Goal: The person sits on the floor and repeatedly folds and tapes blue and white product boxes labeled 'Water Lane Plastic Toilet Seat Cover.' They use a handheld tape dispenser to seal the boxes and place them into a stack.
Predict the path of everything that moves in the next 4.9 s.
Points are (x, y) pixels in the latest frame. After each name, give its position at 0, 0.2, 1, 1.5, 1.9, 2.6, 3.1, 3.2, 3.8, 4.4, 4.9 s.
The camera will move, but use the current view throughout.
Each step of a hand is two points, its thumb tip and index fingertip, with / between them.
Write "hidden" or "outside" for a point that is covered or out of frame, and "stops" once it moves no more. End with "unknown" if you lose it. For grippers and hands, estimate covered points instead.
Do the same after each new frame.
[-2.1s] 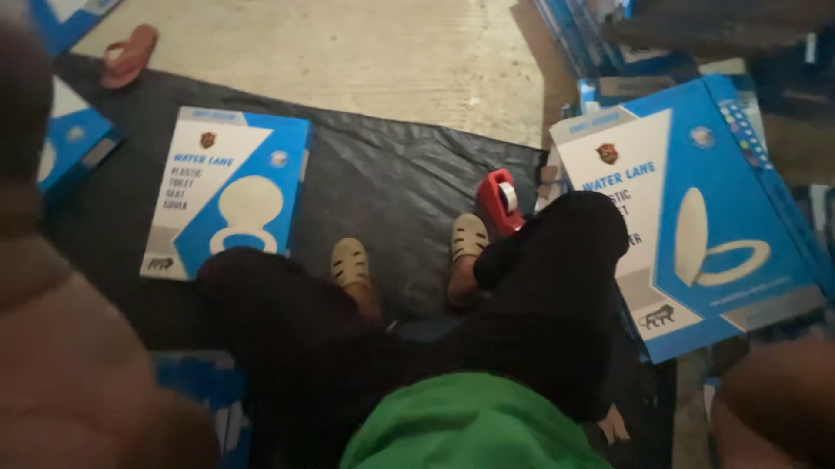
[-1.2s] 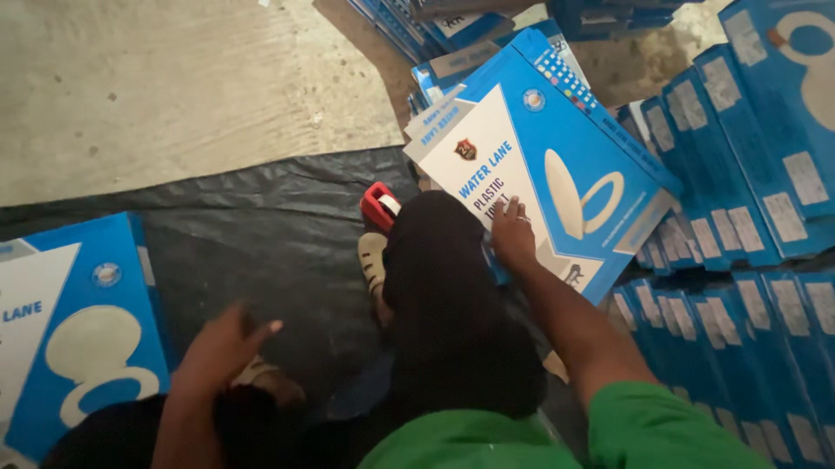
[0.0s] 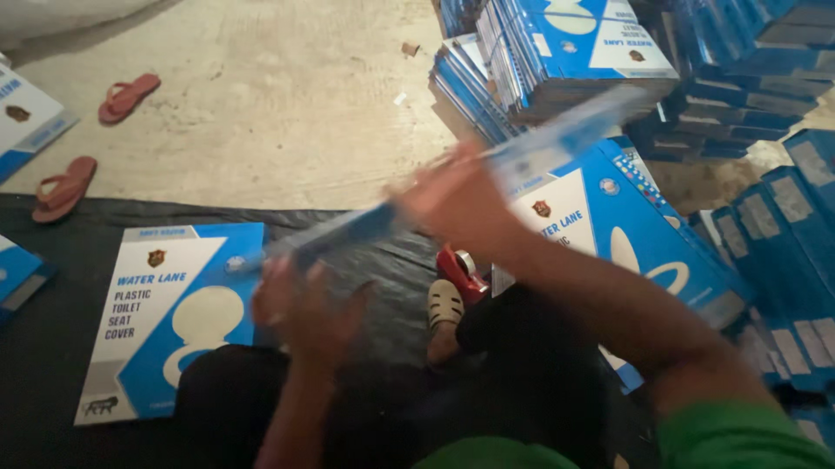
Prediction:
blue and white toilet seat cover box: (444, 185) (467, 176) (330, 224) (303, 229) (262, 231) (264, 224) (306, 229) (310, 230) (320, 230) (343, 219) (343, 224)
left hand: (362, 280)/(308, 266) (332, 264)/(318, 255) (265, 243)/(213, 242) (238, 238)/(192, 246) (241, 224)/(169, 242) (249, 233)/(184, 229) (247, 250)/(217, 233) (228, 248)/(182, 234) (244, 266)/(187, 245) (246, 284)/(212, 260) (246, 284)/(212, 256)
right hand: (420, 197)/(397, 185) (365, 269)/(342, 251) (467, 192)/(472, 171) (443, 203)/(441, 182) (390, 195)/(402, 177) (363, 187)/(351, 186) (353, 206)/(342, 202) (346, 207)/(331, 206) (335, 206)/(317, 204) (399, 191)/(366, 177) (428, 198)/(401, 177)

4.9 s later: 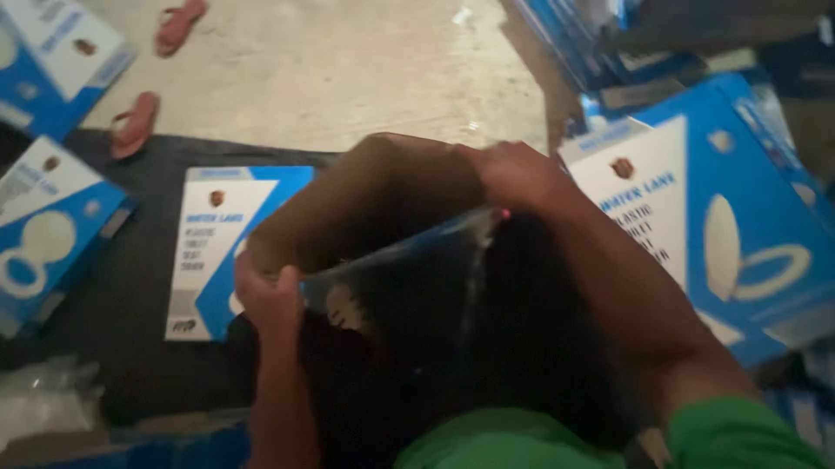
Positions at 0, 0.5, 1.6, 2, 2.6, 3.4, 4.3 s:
blue and white toilet seat cover box: (378, 234) (372, 236) (378, 250) (358, 249) (371, 253) (374, 241) (370, 231)
left hand: (282, 267)/(247, 235) (269, 269)/(246, 234) (257, 268)/(238, 239) (252, 272)/(234, 243) (250, 272)/(232, 246) (250, 268)/(236, 243) (251, 256)/(229, 252)
right hand: (484, 180)/(453, 149) (484, 186)/(449, 152) (512, 256)/(447, 198) (475, 242)/(432, 187) (392, 211)/(368, 213) (497, 211)/(510, 191) (488, 214)/(496, 170)

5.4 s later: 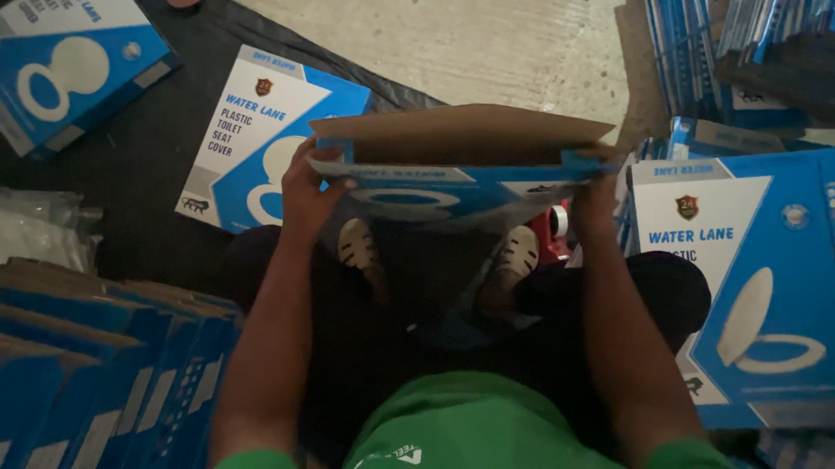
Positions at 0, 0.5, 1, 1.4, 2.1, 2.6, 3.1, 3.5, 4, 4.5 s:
blue and white toilet seat cover box: (459, 176) (457, 178) (462, 179) (451, 177) (468, 181) (481, 187) (478, 190) (458, 186) (457, 186) (465, 182)
left hand: (350, 180)/(336, 151) (350, 163)/(325, 137) (353, 155)/(307, 140) (360, 154)/(325, 134) (436, 194)/(446, 150) (443, 197)/(462, 137) (474, 200)/(483, 145) (522, 208)/(522, 141) (524, 195)/(533, 144) (526, 190)/(539, 138)
right hand: (587, 170)/(589, 154) (578, 173)/(582, 154) (564, 172)/(605, 142) (491, 183)/(530, 106) (506, 179)/(496, 157) (543, 205)/(551, 154) (597, 173)/(607, 128) (578, 172)/(594, 129) (568, 175)/(577, 137) (555, 190)/(561, 143)

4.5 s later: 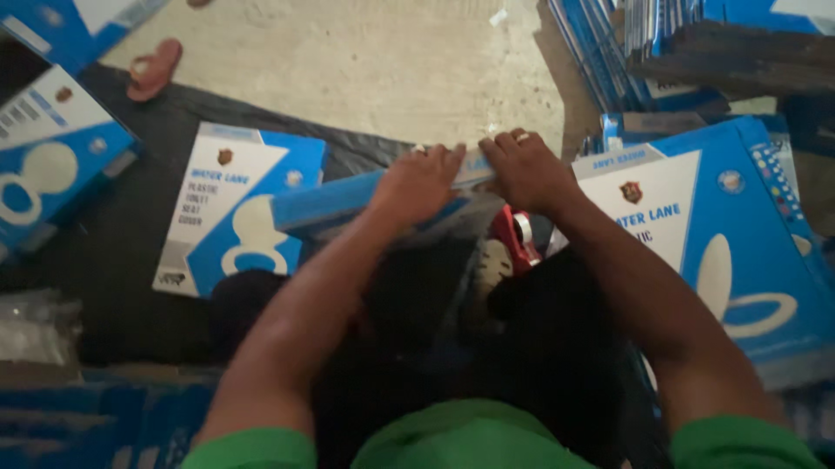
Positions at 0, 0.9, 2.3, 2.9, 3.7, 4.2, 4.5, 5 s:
left hand: (462, 199)/(462, 149) (454, 189)/(462, 161) (442, 199)/(441, 177) (440, 197)/(441, 175) (433, 197)/(431, 177) (428, 199)/(429, 181) (446, 194)/(448, 170) (457, 196)/(472, 179)
right hand: (491, 193)/(485, 149) (627, 222)/(615, 230) (510, 266)/(519, 268) (515, 261)/(532, 263) (523, 281)/(530, 283) (515, 285)/(517, 290) (542, 262)/(535, 264) (546, 179)/(542, 180)

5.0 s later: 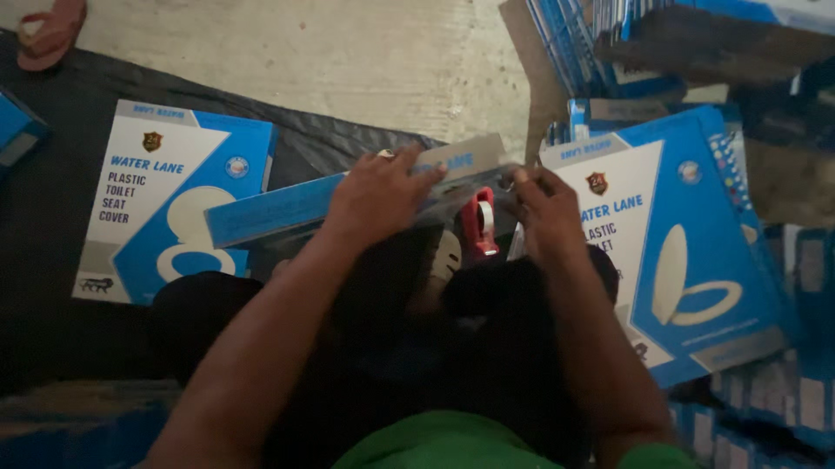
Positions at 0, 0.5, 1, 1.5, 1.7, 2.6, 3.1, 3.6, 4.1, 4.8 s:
blue and white toilet seat cover box: (359, 202) (362, 202) (360, 202) (361, 204) (357, 205) (355, 203) (356, 194) (362, 194) (349, 168) (365, 156)
left hand: (424, 191)/(441, 172) (426, 189)/(439, 171) (425, 191)/(440, 174) (424, 193)/(440, 174) (423, 194)/(438, 174) (428, 191)/(438, 170) (428, 186)/(426, 144) (328, 205)/(333, 155) (320, 195)/(320, 145) (322, 182)/(326, 141)
right hand: (520, 172)/(516, 172) (498, 171)/(494, 172) (493, 161)/(486, 168) (495, 170)/(506, 177) (487, 187)/(501, 160) (478, 166)/(483, 133) (460, 181)/(448, 131) (405, 177)/(395, 122) (370, 166)/(340, 129) (449, 142)/(441, 122)

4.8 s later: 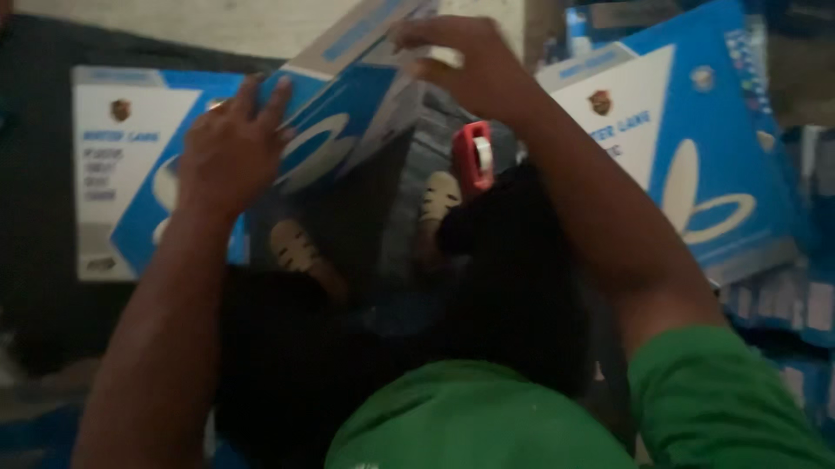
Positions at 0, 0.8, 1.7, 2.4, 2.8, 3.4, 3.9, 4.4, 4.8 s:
blue and white toilet seat cover box: (333, 98) (358, 101) (342, 109) (320, 127) (315, 131) (327, 81) (321, 93) (300, 99) (303, 101)
left hand: (287, 133)/(285, 83) (284, 152)/(276, 120) (282, 158)/(269, 129) (264, 158)/(251, 130) (264, 162)/(250, 139) (262, 138)/(253, 109) (271, 131)/(268, 99) (266, 136)/(268, 106) (267, 139)/(273, 109)
right hand: (428, 74)/(417, 50) (485, 188)/(490, 188) (485, 172)/(493, 178) (494, 191)/(499, 192) (489, 190)/(492, 190) (521, 151)/(518, 152) (409, 79)/(407, 81) (345, 78)/(352, 90) (335, 76)/(345, 87)

